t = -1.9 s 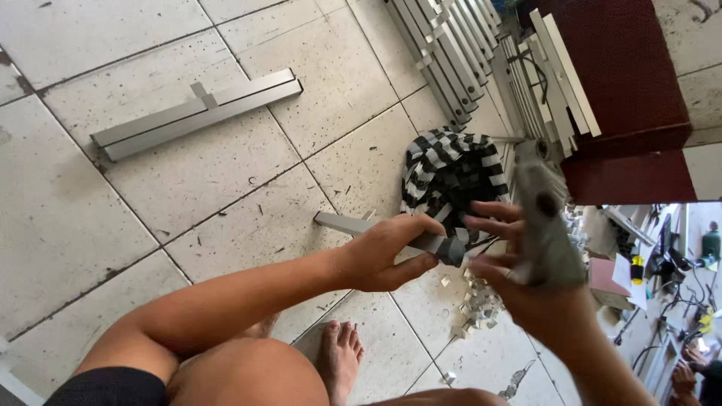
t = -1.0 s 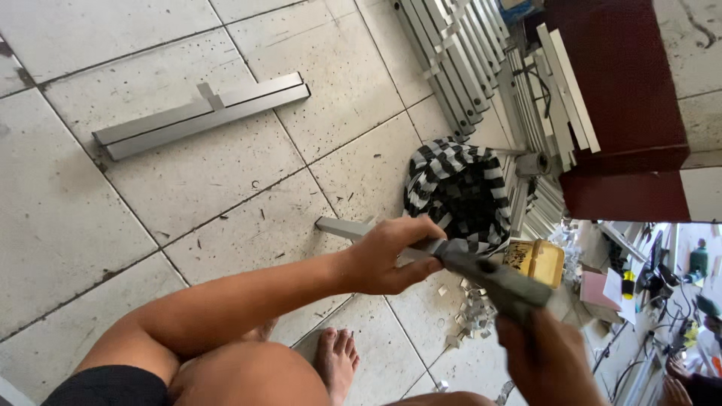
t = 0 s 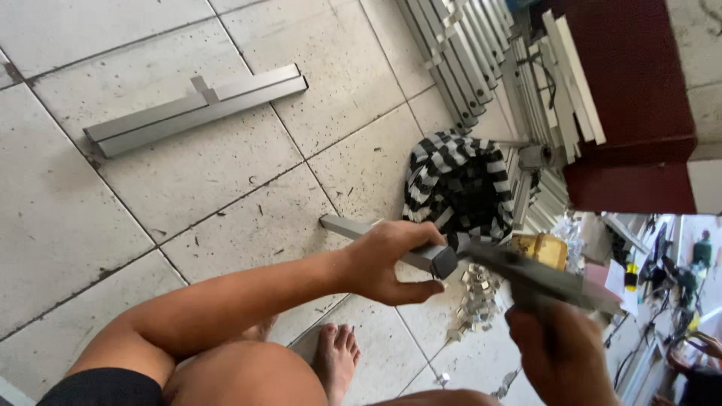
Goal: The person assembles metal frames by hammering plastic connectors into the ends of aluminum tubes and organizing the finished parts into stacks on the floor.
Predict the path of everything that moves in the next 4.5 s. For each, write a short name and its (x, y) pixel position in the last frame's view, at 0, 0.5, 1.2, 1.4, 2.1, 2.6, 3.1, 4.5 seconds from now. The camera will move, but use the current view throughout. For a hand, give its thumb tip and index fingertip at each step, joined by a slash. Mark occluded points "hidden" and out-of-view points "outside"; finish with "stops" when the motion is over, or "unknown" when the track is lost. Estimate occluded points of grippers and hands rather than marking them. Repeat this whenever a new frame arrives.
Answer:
metal hammer: (537, 293) (512, 299) (459, 273) (414, 284) (381, 302) (380, 302) (374, 300) (373, 301)
square aluminum tube: (381, 241) (384, 241) (397, 183) (305, 193) (234, 253) (250, 235) (223, 156) (239, 114)
left hand: (442, 291)/(440, 260) (445, 287)/(440, 260) (383, 157)/(418, 173) (238, 104)/(278, 91) (133, 246)/(118, 214) (220, 252)/(211, 230) (263, 189)/(251, 175) (212, 136)/(200, 115)
right hand: (522, 319)/(521, 320) (502, 327)/(507, 332) (453, 280)/(445, 281) (411, 283)/(403, 289) (373, 298)/(374, 306) (372, 302)/(375, 313) (367, 305)/(366, 316) (367, 314)/(366, 321)

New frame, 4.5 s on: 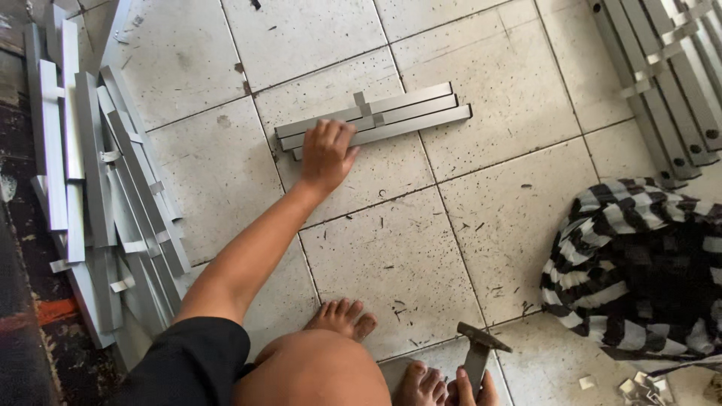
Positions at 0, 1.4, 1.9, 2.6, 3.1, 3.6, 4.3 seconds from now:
metal hammer: (476, 359) hidden hidden (666, 388) (678, 354) (591, 353) outside
square aluminum tube: hidden (101, 191) (31, 229) (495, 282) (493, 289) (472, 283) (494, 284)
black plastic end cap: hidden hidden hidden (608, 368) (614, 359) (601, 352) (581, 340)
left hand: (357, 149)/(352, 130) (115, 223)/(97, 230) (8, 214)/(5, 192) (571, 338)/(587, 309) (559, 350)/(583, 327) (555, 364)/(560, 348) (537, 335)/(558, 309)

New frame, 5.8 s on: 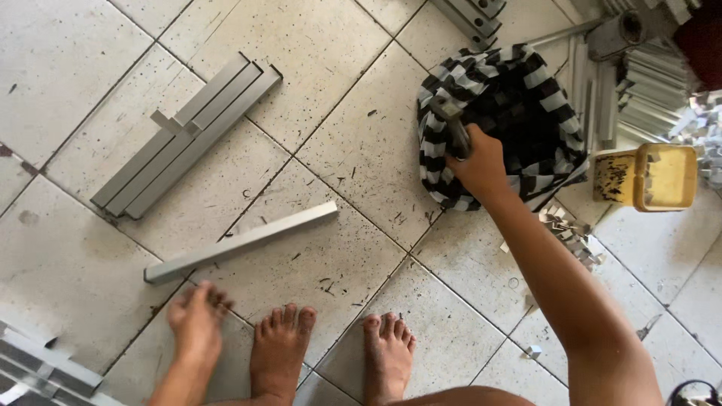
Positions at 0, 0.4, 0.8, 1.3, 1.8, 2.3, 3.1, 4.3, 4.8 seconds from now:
metal hammer: (455, 126) (473, 135) (481, 199) (507, 279) (505, 278) (472, 240) (495, 253) (580, 235) (516, 259)
square aluminum tube: (241, 241) (248, 252) (312, 230) (314, 264) (313, 254) (317, 256) (323, 253) (336, 257) (327, 255)
black plastic end cap: hidden hidden (412, 201) (393, 269) (406, 270) (391, 268) (407, 266) (376, 266) (359, 266)
left hand: (208, 283)/(200, 285) (335, 233)/(331, 209) (382, 229)/(380, 197) (408, 310)/(389, 265) (399, 294)/(385, 269) (404, 296)/(392, 267) (421, 296)/(402, 269) (370, 293)/(383, 279) (353, 272)/(365, 279)
right hand: (448, 154)/(462, 146) (463, 155)/(475, 152) (409, 214)/(448, 204) (411, 274)/(441, 295) (414, 287)/(452, 302) (405, 278)/(419, 277) (416, 275)/(452, 292) (552, 302)/(530, 250) (521, 313)/(536, 314)

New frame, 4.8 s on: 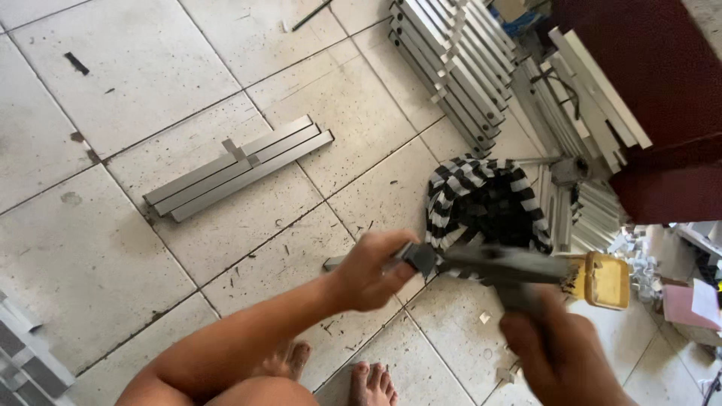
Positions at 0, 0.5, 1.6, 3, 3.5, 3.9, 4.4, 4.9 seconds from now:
metal hammer: (514, 282) (499, 283) (540, 292) (491, 264) (465, 264) (448, 288) (466, 281) (461, 299)
black plastic end cap: (420, 258) (416, 262) (423, 285) (435, 281) hidden hidden hidden (467, 275)
left hand: (418, 260)/(419, 270) (419, 281)/(422, 259) (413, 294)/(407, 283) (427, 299)/(425, 270) (440, 306)/(435, 269) (439, 292)/(422, 270) (446, 289)/(442, 270) (453, 292)/(448, 280)
right hand: (517, 321)/(526, 324) (505, 319)/(519, 326) (525, 320)/(521, 321) (454, 306)/(514, 293) (450, 296)/(497, 298) (457, 295)/(456, 272) (481, 301)/(482, 277) (478, 310)/(480, 286)

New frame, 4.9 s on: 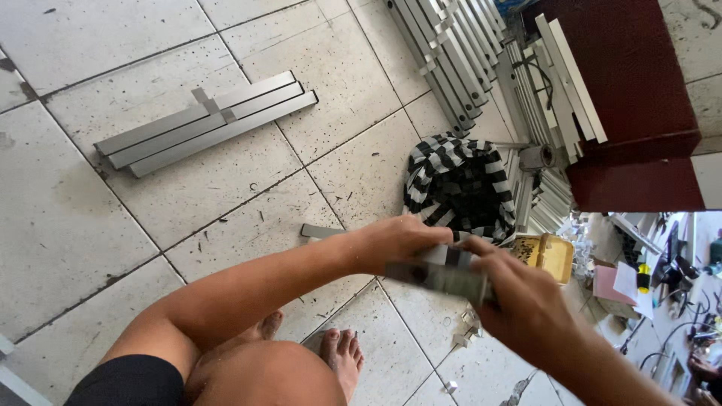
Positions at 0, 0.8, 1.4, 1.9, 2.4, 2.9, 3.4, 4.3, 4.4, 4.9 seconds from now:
metal hammer: (449, 280) (531, 246) (495, 243) (485, 246) (475, 267) (529, 332) (527, 337) (518, 286) (602, 310) (526, 313)
black plastic end cap: (457, 257) (477, 250) (470, 273) (466, 278) (457, 274) (447, 270) (443, 267) (432, 274) (431, 271) (424, 265)
left hand: (441, 273)/(437, 260) (449, 260)/(440, 240) (452, 289)/(445, 270) (446, 296)/(447, 281) (448, 288)/(453, 258) (441, 278)/(423, 272) (438, 278)/(416, 272) (427, 296)/(421, 277) (431, 294)/(422, 275) (413, 274)/(413, 265)
right hand: (464, 291)/(470, 268) (484, 271)/(499, 277) (481, 290)/(491, 278) (477, 296)/(491, 292) (462, 292)/(484, 286) (514, 340)/(513, 341) (510, 345)/(513, 335) (520, 323)/(522, 316) (557, 330)/(548, 312) (499, 329)/(498, 321)

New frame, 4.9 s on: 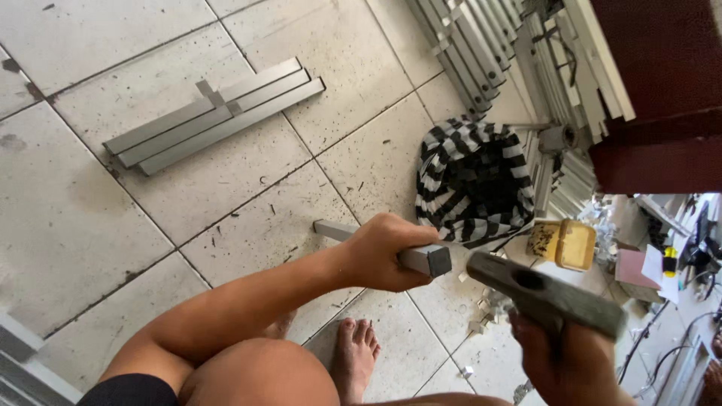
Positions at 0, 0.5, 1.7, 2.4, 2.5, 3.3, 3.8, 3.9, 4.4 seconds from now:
metal hammer: (546, 307) (486, 235) (390, 278) stops
square aluminum tube: (377, 244) (295, 174) (245, 214) (259, 188) (256, 185) (252, 122) (257, 136) (262, 143) (256, 134)
black plastic end cap: (439, 262) (255, 124) hidden hidden hidden hidden hidden hidden hidden
left hand: (428, 271)/(427, 262) (316, 188)/(313, 184) (195, 205)/(186, 206) (235, 221)/(216, 197) (245, 214)/(229, 183) (266, 126)/(269, 127) (271, 153)/(273, 154) (263, 159)/(259, 157) (239, 149)/(239, 142)
right hand: (517, 323)/(516, 315) (474, 252)/(490, 271) (380, 288)/(392, 295) stops

